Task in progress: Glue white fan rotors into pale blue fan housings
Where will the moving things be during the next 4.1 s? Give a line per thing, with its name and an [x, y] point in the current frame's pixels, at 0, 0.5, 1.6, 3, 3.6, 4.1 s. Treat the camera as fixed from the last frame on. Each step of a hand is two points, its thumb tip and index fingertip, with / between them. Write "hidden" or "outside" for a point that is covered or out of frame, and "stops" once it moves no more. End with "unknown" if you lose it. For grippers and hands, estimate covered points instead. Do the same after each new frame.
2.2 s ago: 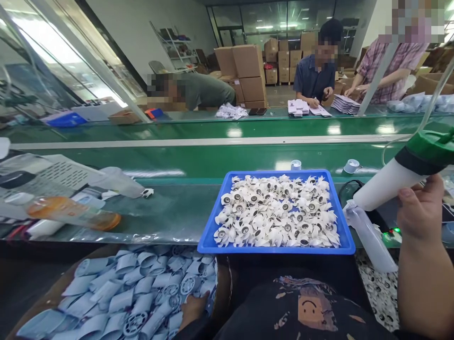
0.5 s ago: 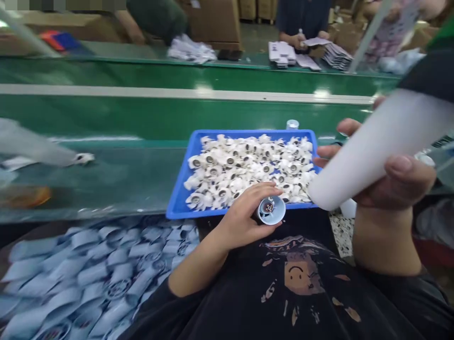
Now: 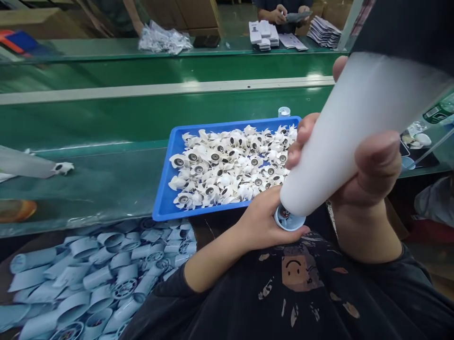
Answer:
pale blue fan housing: [289, 217] [291, 216] [213, 180] [250, 206] [240, 200] [205, 139]
white fan rotor: hidden hidden hidden [249, 205] [240, 199] [206, 136]
left hand: [310, 227]/[297, 208] [310, 223]/[297, 206] [229, 180]/[216, 165] [255, 210]/[255, 189] [252, 207]/[245, 182] [220, 146]/[209, 127]

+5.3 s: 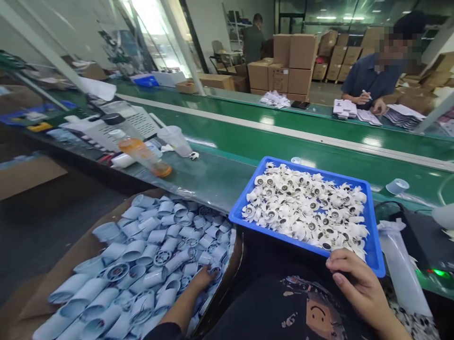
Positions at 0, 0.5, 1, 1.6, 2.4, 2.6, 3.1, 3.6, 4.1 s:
white glue dispenser with green cap: [444, 217] [444, 217] outside outside outside outside outside outside outside
pale blue fan housing: hidden hidden [201, 239] [382, 311] [397, 326] [396, 324] [319, 243] [285, 212] [277, 205]
right hand: [334, 271]/[326, 268] outside outside unknown

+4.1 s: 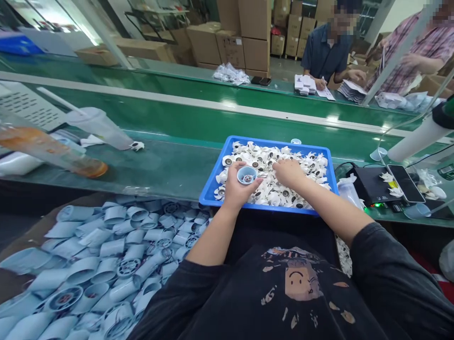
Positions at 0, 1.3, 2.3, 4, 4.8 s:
white glue dispenser with green cap: [422, 137] [422, 137] [422, 137] [380, 174] [393, 155]
pale blue fan housing: [247, 176] [274, 202] [299, 138] stops
pale blue fan housing: hidden hidden hidden [282, 211] [308, 215]
left hand: [261, 179]/[245, 164] [279, 214]/[276, 189] [258, 124]/[253, 118] [277, 222]/[292, 198] [317, 229]/[316, 204]
right hand: [271, 173]/[273, 170] [299, 233]/[294, 232] unknown

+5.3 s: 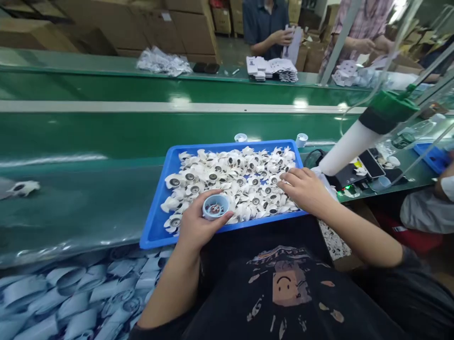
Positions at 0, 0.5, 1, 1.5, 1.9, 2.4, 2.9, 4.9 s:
white glue dispenser with green cap: [362, 134] [362, 134] [362, 134] [362, 134] [362, 134] [362, 134] [362, 134] [370, 164]
pale blue fan housing: [216, 208] [233, 216] [253, 225] [252, 228] [234, 212] [252, 185] [248, 195] [224, 140]
white fan rotor: hidden hidden [267, 214] [253, 226] [235, 211] [255, 184] [250, 194] hidden
right hand: [288, 192]/[284, 191] [284, 184]/[282, 183] [270, 219]/[265, 211] [256, 232]/[254, 231] [288, 227]/[286, 227] [277, 231]/[273, 206] [254, 227]/[252, 196] [387, 171]/[373, 139]

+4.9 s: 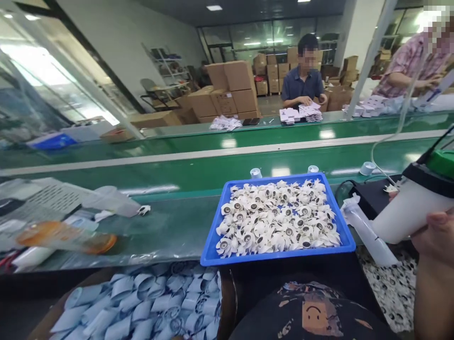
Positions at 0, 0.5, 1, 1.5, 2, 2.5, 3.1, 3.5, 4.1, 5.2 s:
white glue dispenser with green cap: [415, 198] [400, 202] [390, 180] [394, 190] [381, 184] [396, 189] stops
pale blue fan housing: hidden [213, 258] [318, 268] [322, 270] [322, 266] [233, 225] [230, 222] [235, 236] [271, 251] [247, 174]
white fan rotor: hidden hidden hidden hidden hidden hidden hidden [264, 220] [268, 250] hidden
right hand: [435, 209]/[413, 173] [434, 219]/[378, 186] outside/[354, 178] outside/[375, 175] [432, 201]/[367, 169] [279, 236]/[271, 233] [263, 224]/[262, 223] [264, 225]/[260, 221] [264, 250]/[261, 248] [397, 258]/[408, 236]

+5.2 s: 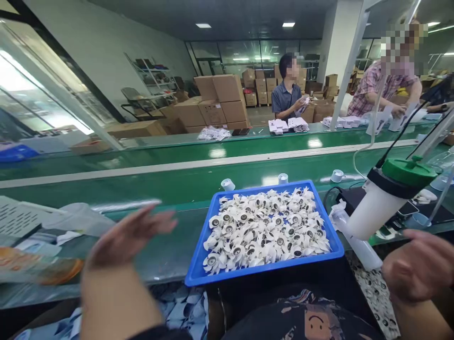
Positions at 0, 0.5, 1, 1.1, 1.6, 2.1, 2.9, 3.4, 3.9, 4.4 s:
white glue dispenser with green cap: [383, 198] [367, 191] [378, 209] [382, 216] [346, 200] [347, 203] [349, 187] [365, 189] stops
pale blue fan housing: hidden hidden [114, 309] [201, 260] [305, 277] [308, 280] [290, 259] [231, 240] [237, 242] [248, 260]
right hand: [377, 257]/[384, 235] [383, 192]/[363, 175] unknown

